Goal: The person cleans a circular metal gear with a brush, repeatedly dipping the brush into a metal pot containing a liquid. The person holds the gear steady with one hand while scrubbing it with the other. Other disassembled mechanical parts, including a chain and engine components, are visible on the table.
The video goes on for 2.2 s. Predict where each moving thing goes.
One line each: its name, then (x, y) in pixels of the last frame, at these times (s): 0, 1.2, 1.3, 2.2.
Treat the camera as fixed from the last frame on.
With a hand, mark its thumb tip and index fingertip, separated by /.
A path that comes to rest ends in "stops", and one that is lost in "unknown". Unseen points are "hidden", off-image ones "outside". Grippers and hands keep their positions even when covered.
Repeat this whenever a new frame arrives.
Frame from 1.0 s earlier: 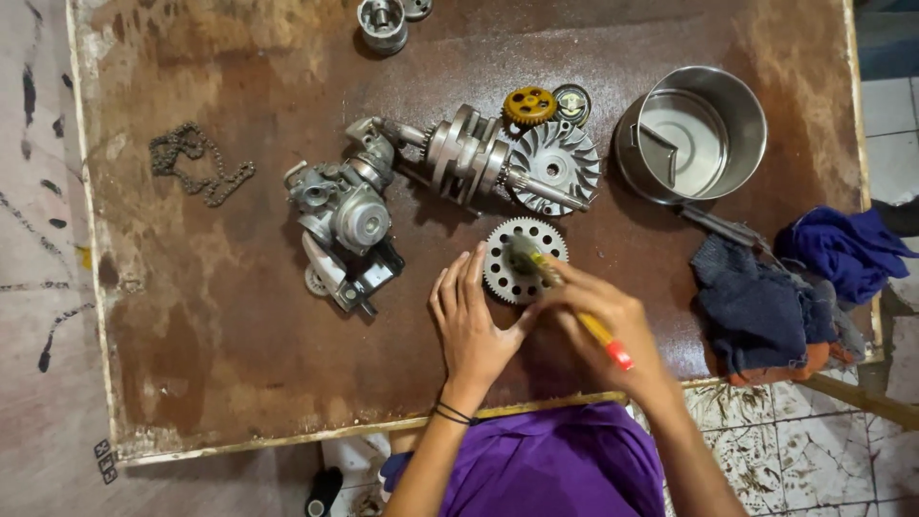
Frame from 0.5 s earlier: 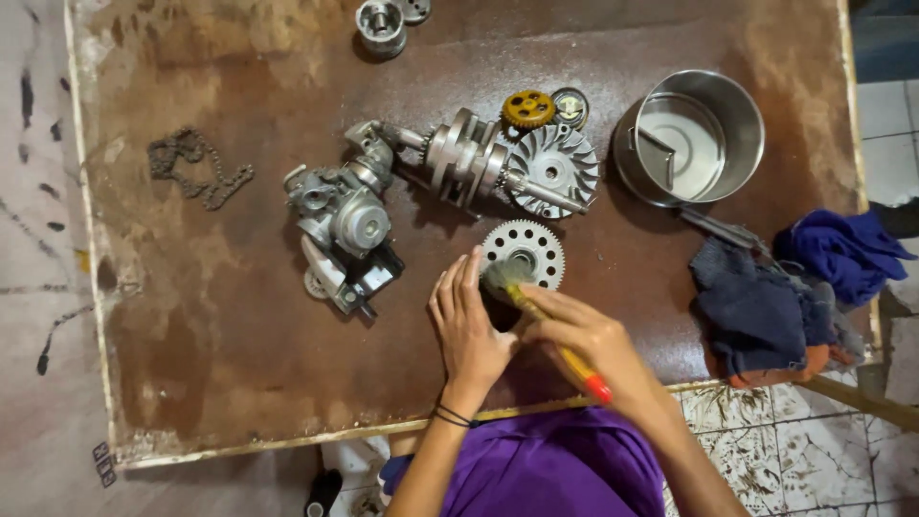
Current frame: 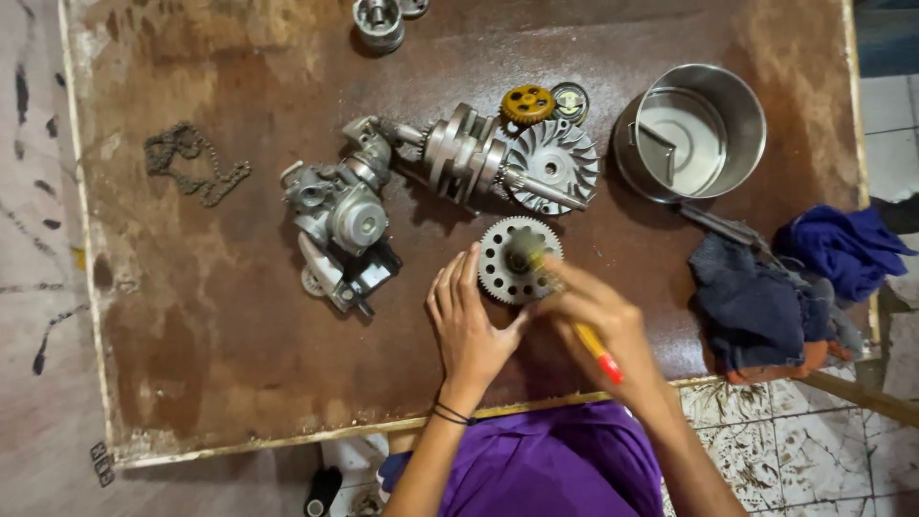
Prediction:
yellow brush with red tip: (569, 309) (548, 321) (569, 308) (602, 320)
right hand: (552, 323)/(541, 309) (542, 328)/(527, 318) (550, 322)/(537, 310) (592, 336)/(579, 324)

